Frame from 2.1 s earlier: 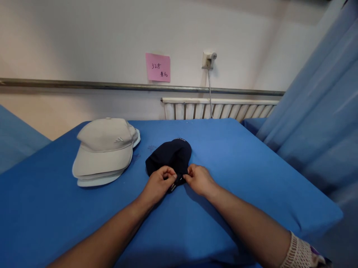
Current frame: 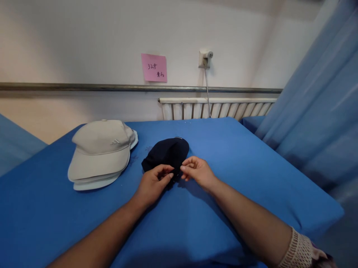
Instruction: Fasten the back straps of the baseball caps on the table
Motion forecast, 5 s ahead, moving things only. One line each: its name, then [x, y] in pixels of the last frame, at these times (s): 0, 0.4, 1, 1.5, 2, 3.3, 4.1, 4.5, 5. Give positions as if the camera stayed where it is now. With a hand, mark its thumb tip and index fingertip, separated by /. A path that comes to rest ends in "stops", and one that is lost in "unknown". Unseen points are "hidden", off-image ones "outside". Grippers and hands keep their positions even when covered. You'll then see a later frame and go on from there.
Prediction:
left hand: [174, 174]/[174, 170] [175, 176]/[174, 175] [175, 173]/[172, 172] [173, 172]/[172, 172] [174, 173]/[171, 173] [173, 172]/[172, 170] [173, 173]/[171, 176] [177, 179]/[173, 180] [175, 174]/[173, 181]
right hand: [180, 168]/[183, 167] [179, 175]/[175, 173] [178, 172]/[182, 174] [178, 175]/[181, 177] [184, 168]/[185, 169] [182, 174]/[178, 175] [181, 176]/[181, 171] [182, 171]/[180, 171] [180, 170]/[178, 173]

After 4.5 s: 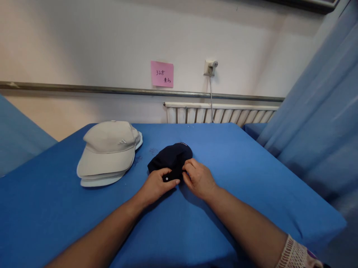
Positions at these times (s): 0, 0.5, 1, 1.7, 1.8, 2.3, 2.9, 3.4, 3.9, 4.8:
navy baseball cap: [171, 160] [171, 160] [171, 161] [175, 162] [177, 163] [178, 164] [176, 163] [176, 166] [179, 170] [180, 171]
left hand: [180, 180]/[176, 181] [178, 175]/[175, 182] [176, 176]/[172, 185] [173, 191]/[182, 189] [175, 197]/[184, 193] [167, 179]/[167, 182] [169, 186]/[169, 185] [161, 181]/[159, 180] [170, 189]/[167, 190] [162, 167]/[159, 172]
right hand: [185, 172]/[182, 172] [183, 171]/[181, 174] [184, 175]/[182, 171] [198, 176]/[192, 173] [200, 176]/[194, 175] [188, 188]/[186, 183] [182, 185]/[182, 184] [191, 175]/[192, 177] [192, 164]/[196, 171] [193, 163]/[197, 171]

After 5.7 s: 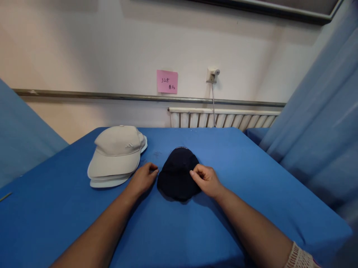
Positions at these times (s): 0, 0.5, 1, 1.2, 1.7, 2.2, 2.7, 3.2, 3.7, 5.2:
navy baseball cap: [180, 174] [182, 174] [184, 174] [185, 174] [183, 174] [184, 175] [180, 176] [179, 176] [182, 175] [192, 191]
left hand: [162, 169]/[159, 171] [167, 170]/[168, 166] [173, 167]/[176, 163] [178, 170]/[180, 159] [180, 167]/[180, 161] [175, 166]/[177, 164] [175, 187]/[169, 188] [170, 195]/[166, 196] [169, 185]/[163, 190] [175, 154]/[182, 159]
right hand: [192, 173]/[197, 179] [200, 164]/[200, 162] [198, 168]/[195, 162] [194, 170]/[193, 164] [185, 170]/[183, 170] [199, 166]/[199, 168] [192, 172]/[194, 175] [191, 174]/[193, 178] [194, 169]/[195, 173] [204, 155]/[204, 160]

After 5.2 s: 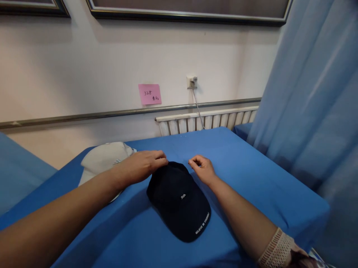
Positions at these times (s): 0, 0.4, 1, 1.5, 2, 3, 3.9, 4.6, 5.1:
navy baseball cap: [178, 198] [176, 195] [176, 194] [176, 191] [176, 191] [175, 191] [177, 184] stops
left hand: [159, 166]/[166, 169] [162, 164]/[163, 161] [166, 162]/[164, 160] [167, 161]/[165, 159] [168, 161]/[166, 159] [157, 161]/[156, 160] [158, 163]/[156, 163] [176, 184]/[178, 182] [170, 176]/[170, 179]
right hand: [190, 161]/[190, 166] [184, 169]/[184, 170] [183, 170]/[182, 168] [181, 167]/[182, 170] [184, 165]/[185, 168] [184, 165]/[184, 168] [188, 163]/[188, 166] [198, 169]/[198, 171] [202, 175]/[203, 178]

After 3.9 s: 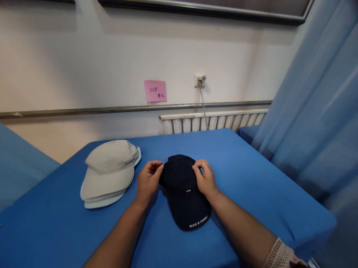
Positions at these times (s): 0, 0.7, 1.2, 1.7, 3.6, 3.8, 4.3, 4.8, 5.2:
navy baseball cap: [183, 189] [186, 189] [185, 188] [184, 188] [221, 134] [224, 136] stops
beige baseball cap: [109, 167] [109, 167] [109, 167] [109, 167] [109, 167] [109, 167] [109, 167] [111, 168] [121, 163]
left hand: [164, 165]/[162, 165] [183, 189]/[184, 186] [177, 180]/[176, 183] [169, 176]/[170, 177] [178, 178]/[179, 182] [177, 180]/[179, 183] [123, 171]/[109, 164] [118, 183]/[91, 180] [119, 180]/[89, 172]
right hand: [195, 167]/[195, 170] [205, 174]/[204, 175] [209, 181]/[209, 183] [198, 213]/[202, 215] [234, 142]/[233, 143] [231, 146]/[231, 147] [188, 180]/[187, 175] [185, 182]/[184, 180] [184, 183]/[183, 180]

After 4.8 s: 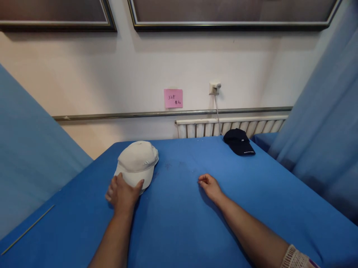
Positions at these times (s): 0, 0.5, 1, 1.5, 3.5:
beige baseball cap: [136, 164] [146, 160] [143, 161] [134, 148] [199, 164]
left hand: [142, 178]/[122, 173] [145, 174]/[123, 165] [134, 174]/[132, 172] [123, 167]/[127, 160] [198, 173]/[199, 162]
right hand: [200, 183]/[199, 180] [199, 183]/[199, 181] [199, 183]/[198, 181] [199, 181]/[198, 179] [206, 171]/[206, 164]

